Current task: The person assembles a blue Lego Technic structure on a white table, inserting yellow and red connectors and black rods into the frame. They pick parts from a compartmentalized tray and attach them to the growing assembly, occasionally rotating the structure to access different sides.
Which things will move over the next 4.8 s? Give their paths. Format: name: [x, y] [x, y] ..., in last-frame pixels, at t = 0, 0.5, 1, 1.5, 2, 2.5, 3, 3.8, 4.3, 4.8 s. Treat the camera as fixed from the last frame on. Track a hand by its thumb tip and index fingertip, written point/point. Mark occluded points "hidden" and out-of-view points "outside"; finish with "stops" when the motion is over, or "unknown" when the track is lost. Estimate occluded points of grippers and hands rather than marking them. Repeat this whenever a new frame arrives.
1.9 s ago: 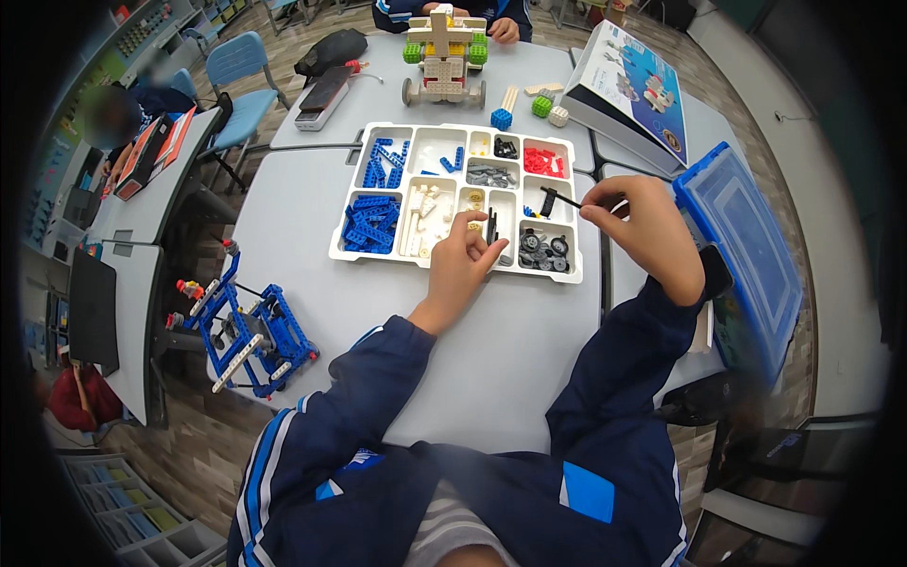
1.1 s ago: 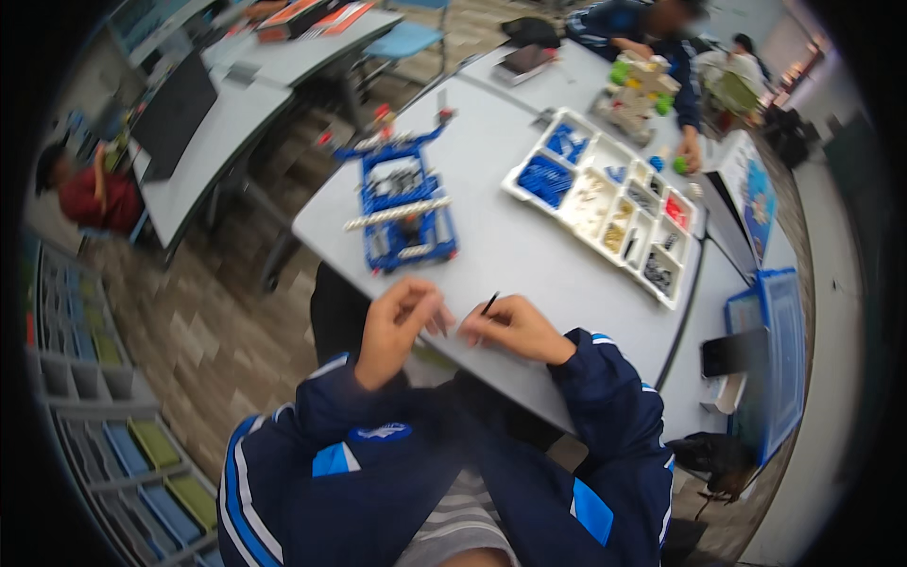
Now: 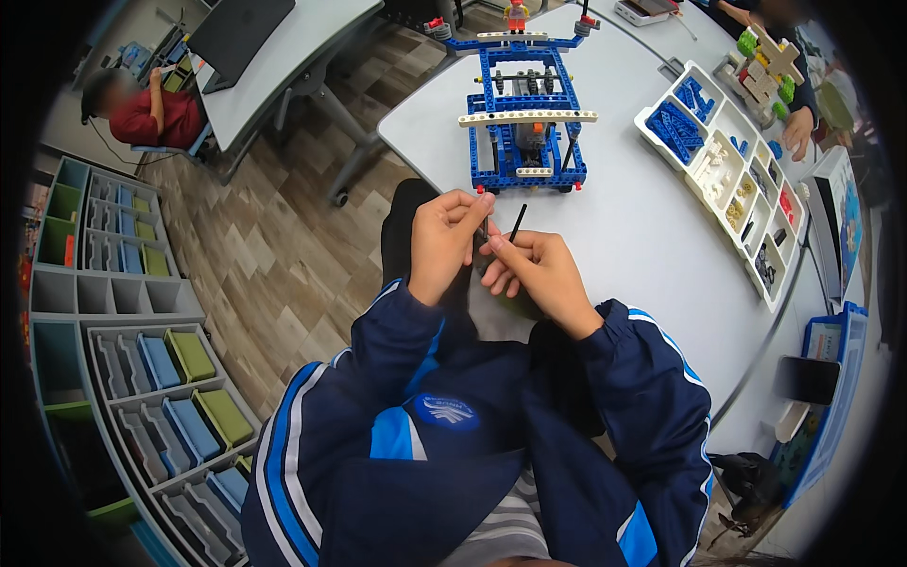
gray axle rod: [486, 227] [482, 216] [480, 215] [483, 212] [482, 208] [484, 200] [486, 203] [485, 206] [489, 206] [493, 198]
black axle rod: [517, 223] [505, 216] [498, 226] [501, 225] [504, 219] [510, 213] [513, 214] hidden hidden hidden
left hand: [489, 196]/[489, 216] [487, 187]/[487, 210] [478, 196]/[484, 215] [481, 201]/[486, 219] [474, 196]/[483, 210] [467, 159]/[466, 138] [479, 155]/[471, 144] [477, 150]/[477, 171] [483, 152]/[480, 172] [487, 149]/[483, 170]
right hand: [494, 239]/[482, 257] [484, 233]/[475, 253] [480, 242]/[473, 262] [481, 244]/[477, 266] [483, 238]/[477, 259] [488, 230]/[480, 248] [488, 228]/[482, 249] [479, 232]/[474, 250] [481, 236]/[483, 247] [489, 214]/[491, 244]

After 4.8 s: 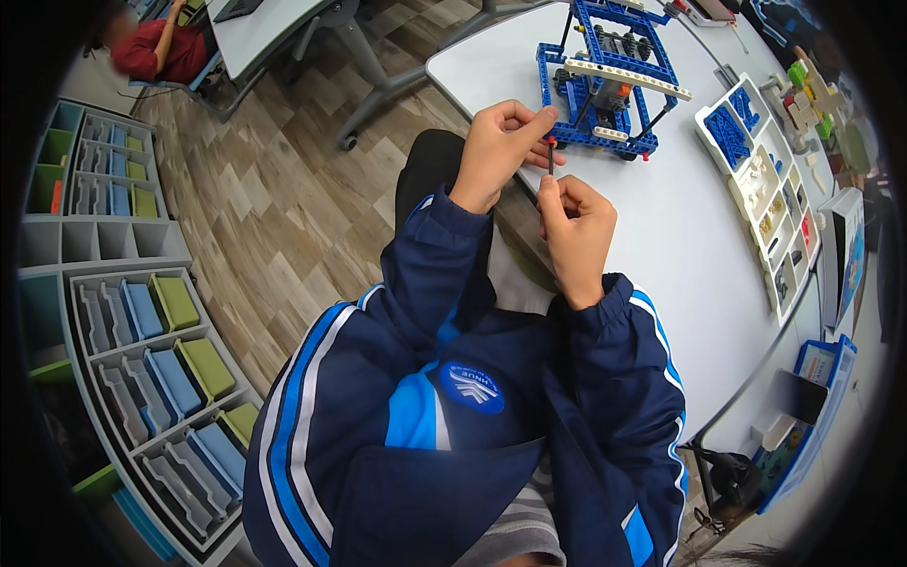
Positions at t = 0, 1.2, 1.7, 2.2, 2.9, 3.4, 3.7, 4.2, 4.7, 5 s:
gray axle rod: [551, 162] [551, 161] [552, 161] [601, 180] [614, 194] hidden hidden hidden hidden [583, 198]
left hand: [554, 109]/[541, 129] [561, 112]/[554, 134] [561, 109]/[565, 134] [344, 118]/[358, 112] [343, 117]/[363, 111] [504, 129]/[504, 130] [533, 169]/[533, 169] [536, 172]/[537, 175] [519, 173]/[512, 179] [501, 169]/[500, 177]
right hand: [545, 178]/[541, 209] [553, 179]/[561, 206] [564, 177]/[559, 215] [623, 217]/[614, 253] [605, 223]/[616, 263] [630, 286]/[644, 315] [625, 290]/[637, 321] [611, 280]/[624, 310] [600, 268]/[615, 298] [571, 236]/[579, 251]

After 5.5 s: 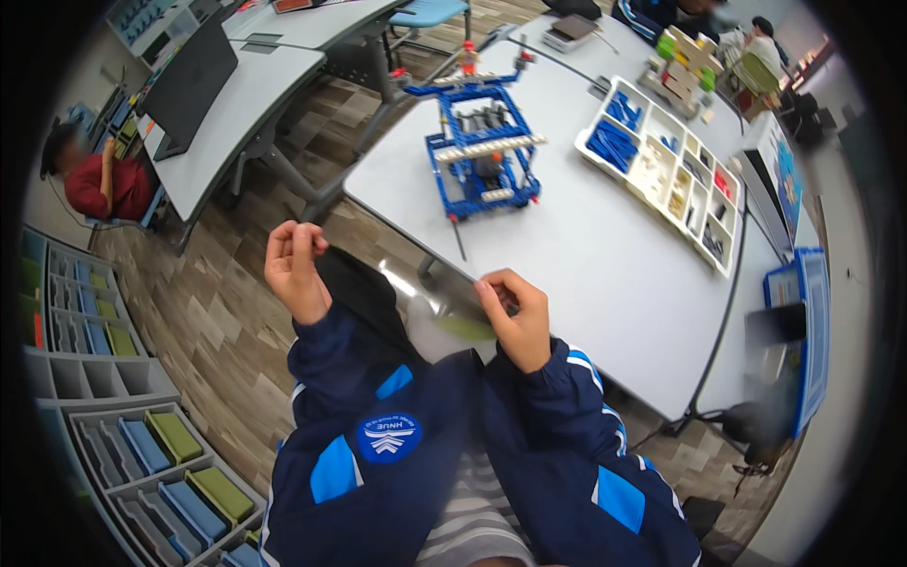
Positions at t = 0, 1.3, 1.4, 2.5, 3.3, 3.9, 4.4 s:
blue Lego Technic structure: [480, 146] [466, 152] [466, 152] [480, 148] [469, 139] [505, 135] [467, 110]
left hand: [305, 229]/[305, 224] [472, 213]/[464, 189] [471, 211]/[464, 190] [456, 207]/[438, 178] [505, 204]/[501, 182] [545, 226]/[553, 205] [513, 181]/[515, 175]
right hand: [479, 287]/[477, 289] [548, 235]/[552, 234] [548, 236]/[552, 234] [539, 229]/[534, 237] [531, 225]/[528, 233] stops

